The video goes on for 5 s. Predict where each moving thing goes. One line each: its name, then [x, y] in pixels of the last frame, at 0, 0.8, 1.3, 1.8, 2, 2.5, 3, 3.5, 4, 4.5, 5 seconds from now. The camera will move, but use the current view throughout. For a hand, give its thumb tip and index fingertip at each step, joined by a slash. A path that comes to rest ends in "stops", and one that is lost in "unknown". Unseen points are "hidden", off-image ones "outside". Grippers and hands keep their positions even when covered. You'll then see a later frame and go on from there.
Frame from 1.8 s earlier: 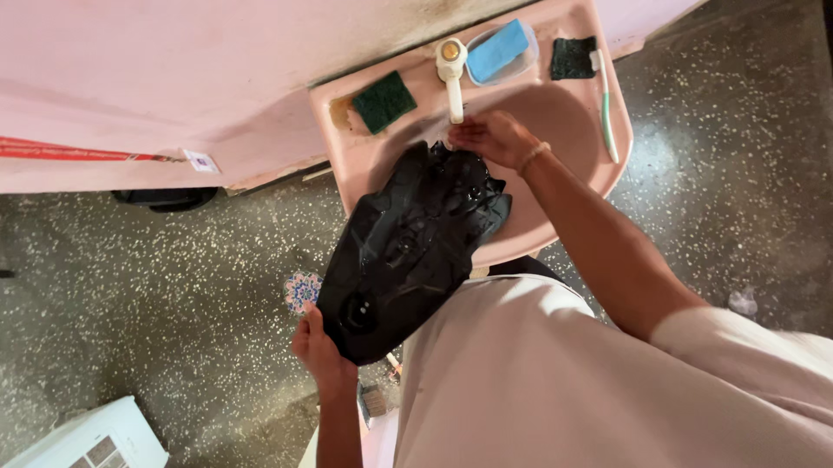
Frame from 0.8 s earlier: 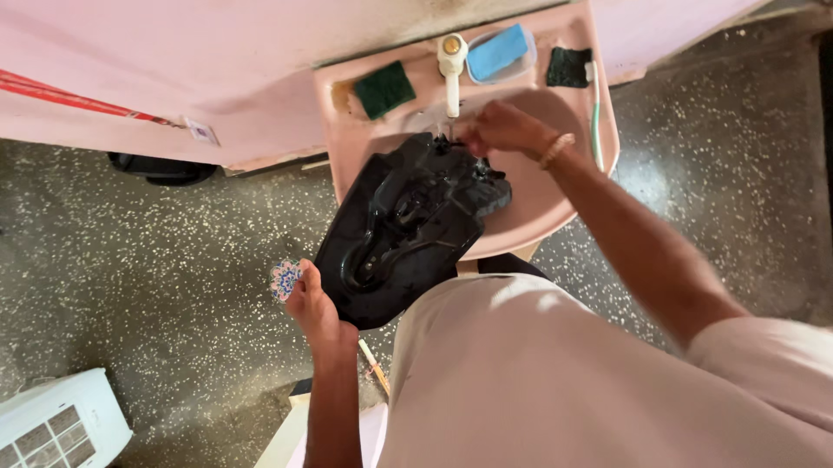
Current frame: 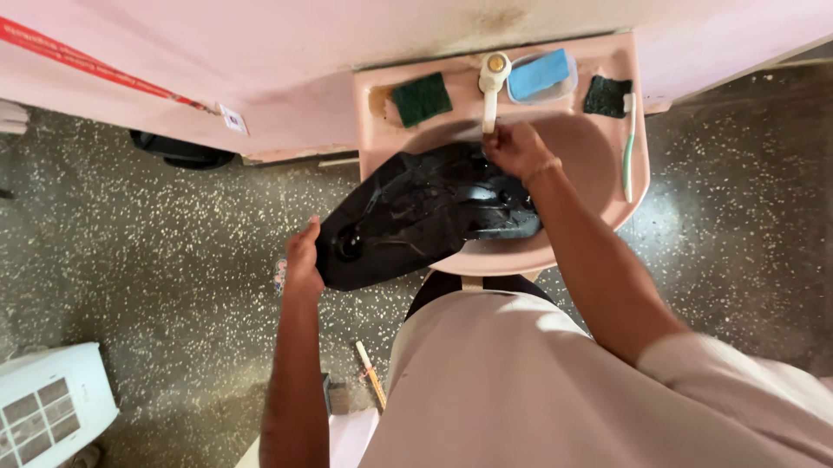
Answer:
black plastic vehicle panel: [424, 212] [429, 201] [429, 199] [431, 190] [437, 190] [438, 195] [436, 198] [436, 198] [422, 204] stops
left hand: [314, 218]/[328, 226] [323, 192]/[334, 203] [326, 194]/[334, 203] [330, 192]/[341, 204] [334, 193]/[344, 206] [337, 197]/[347, 210] [339, 193]/[346, 209] [341, 199]/[350, 214] [324, 198]/[334, 208] [301, 203]/[311, 214] [307, 208]/[318, 216]
right hand: [498, 127]/[490, 125] [496, 123]/[486, 124] [515, 123]/[517, 122] [480, 189]/[456, 185] [449, 228]/[441, 192] [446, 237]/[437, 213] [386, 239]/[377, 203] [404, 213]/[403, 200] [470, 179]/[460, 173] [488, 113]/[485, 114] [520, 151]/[514, 145]

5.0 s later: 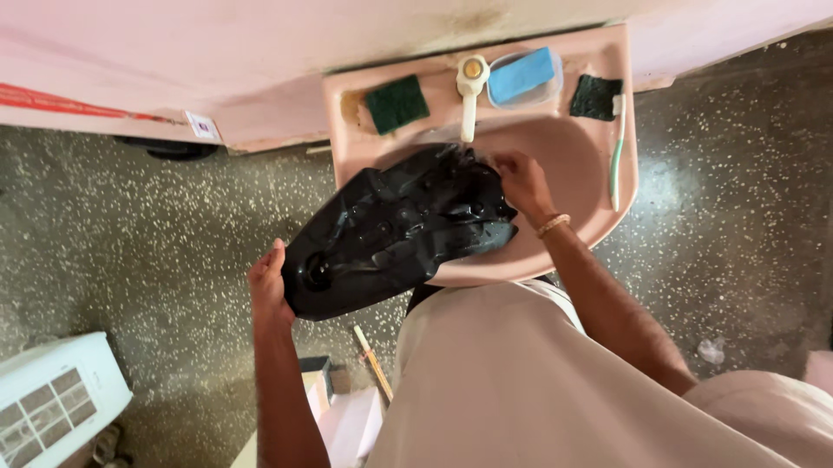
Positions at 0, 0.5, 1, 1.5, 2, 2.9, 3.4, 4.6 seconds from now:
black plastic vehicle panel: [398, 230] [420, 203] [416, 205] [405, 214] stops
green and white toothbrush: [617, 152] [617, 152] [617, 152] [617, 152] [617, 152] [623, 141] [578, 120] [551, 111]
clear plastic tub with blue soap: [525, 78] [525, 78] [525, 78] [525, 78] [525, 78] [525, 78] [525, 78] [504, 147]
left hand: [277, 242]/[291, 247] [312, 213]/[317, 218] [357, 184]/[343, 194] [440, 145]/[449, 143] [459, 146]/[465, 154] [494, 113]/[505, 50] [508, 121]/[520, 46] [493, 193]/[485, 127]
right hand: [501, 166]/[495, 157] [534, 170]/[539, 162] [502, 159]/[491, 152] [484, 148]/[471, 140] [500, 204]/[487, 194] [628, 151]/[642, 139] [595, 138]/[599, 124] [525, 147]/[540, 138]

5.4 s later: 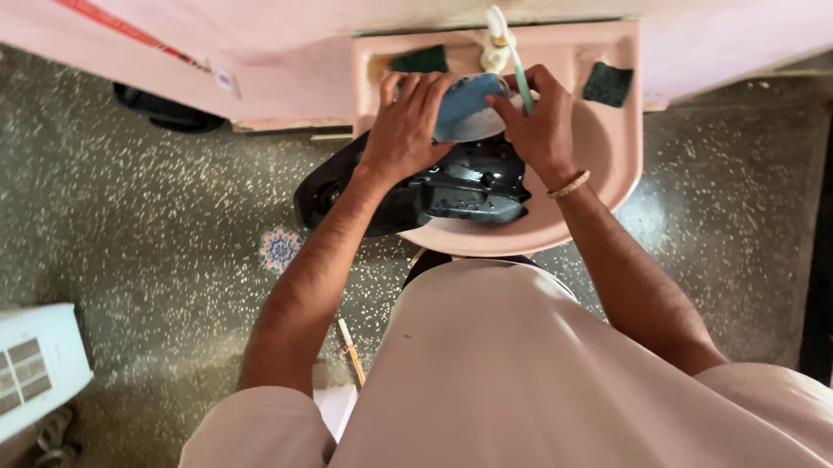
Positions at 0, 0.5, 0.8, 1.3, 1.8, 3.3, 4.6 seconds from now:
green and white toothbrush: [517, 68] [505, 66] [510, 101] [482, 127] [533, 106] [594, 59] [505, 159]
clear plastic tub with blue soap: [469, 107] [462, 104] [468, 131] [449, 144] [488, 130] [591, 36] [564, 48]
left hand: [454, 146]/[447, 73] [444, 145]/[439, 71] [453, 162]/[447, 105] [427, 173]/[432, 116] [466, 158]/[482, 96] [573, 71]/[560, 22] [428, 115]/[414, 114]
right hand: [488, 96]/[508, 86] [479, 97]/[504, 88] [486, 128]/[508, 114] [468, 147]/[486, 132] [504, 130]/[520, 117] [612, 83]/[606, 69] [523, 177]/[520, 169]

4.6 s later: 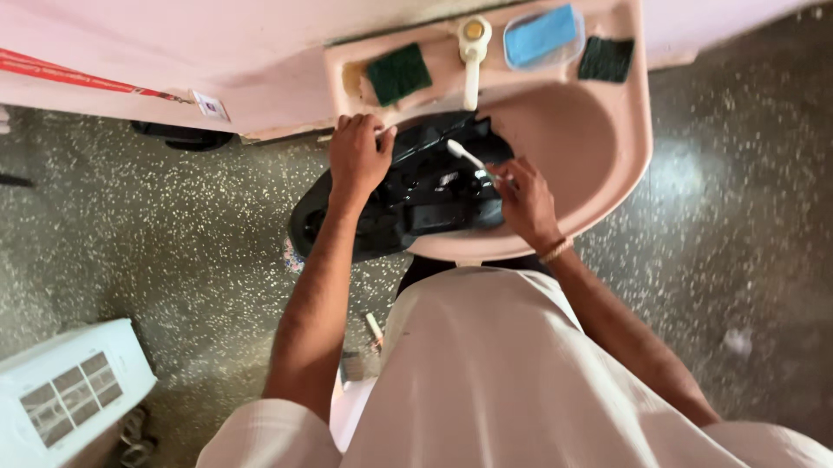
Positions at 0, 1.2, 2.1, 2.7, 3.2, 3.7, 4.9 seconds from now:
green and white toothbrush: [479, 165] [472, 153] [476, 152] [483, 156] [454, 184] [493, 167] [435, 181]
left hand: [394, 129]/[380, 129] [406, 121]/[385, 133] [410, 122]/[388, 130] [411, 121]/[389, 126] [411, 121]/[389, 132] [407, 119]/[387, 131] [405, 118]/[384, 129]
right hand: [500, 182]/[495, 174] [487, 170]/[471, 160] [489, 175]/[475, 161] [493, 178]/[479, 168] [492, 191]/[472, 178] [504, 194]/[493, 181] [461, 198]/[445, 184]

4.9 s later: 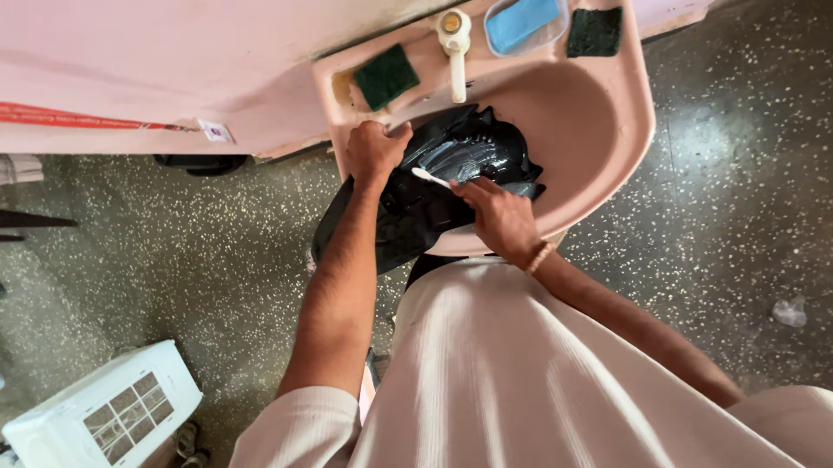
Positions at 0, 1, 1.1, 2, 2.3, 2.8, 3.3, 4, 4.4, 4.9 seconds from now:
green and white toothbrush: [446, 185] [444, 174] [451, 166] [440, 180] [448, 181] [500, 167] [483, 199] [488, 182] [455, 213] [499, 174]
left hand: [409, 125]/[390, 139] [407, 126]/[389, 135] [407, 125]/[389, 136] [395, 124]/[386, 134] [395, 125]/[388, 139] stops
right hand: [475, 199]/[456, 187] [481, 196]/[454, 180] [477, 193]/[453, 171] [469, 185]/[451, 176] [485, 184]/[461, 172] [512, 199]/[497, 181] [515, 219]/[488, 202] [502, 209]/[487, 192] [500, 219]/[469, 206] [514, 201]/[499, 184]

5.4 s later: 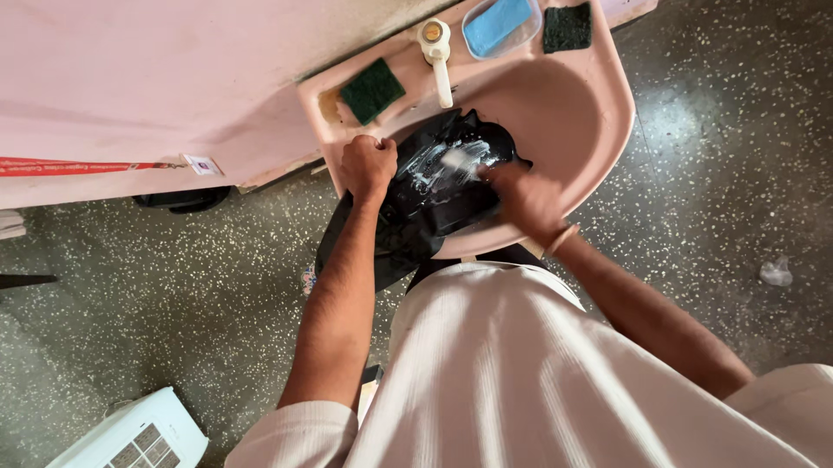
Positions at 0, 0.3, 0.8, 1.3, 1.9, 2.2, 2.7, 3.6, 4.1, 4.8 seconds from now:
black plastic vehicle panel: [420, 198] [420, 198] [419, 202] [419, 199] [421, 198] [421, 192] [420, 194] [423, 193] [418, 184] [416, 179]
green and white toothbrush: [478, 168] [477, 168] [484, 163] [505, 138] [497, 127] [540, 13] [477, 143] [463, 121] [464, 118] [471, 108]
right hand: [504, 191]/[487, 174] [510, 185]/[489, 171] [511, 177]/[491, 170] [516, 150]/[498, 144] [520, 128]/[507, 126] [555, 39]/[545, 24] [494, 141]/[493, 135] [470, 112]/[469, 109] [468, 106]/[469, 107] [473, 101]/[475, 96]

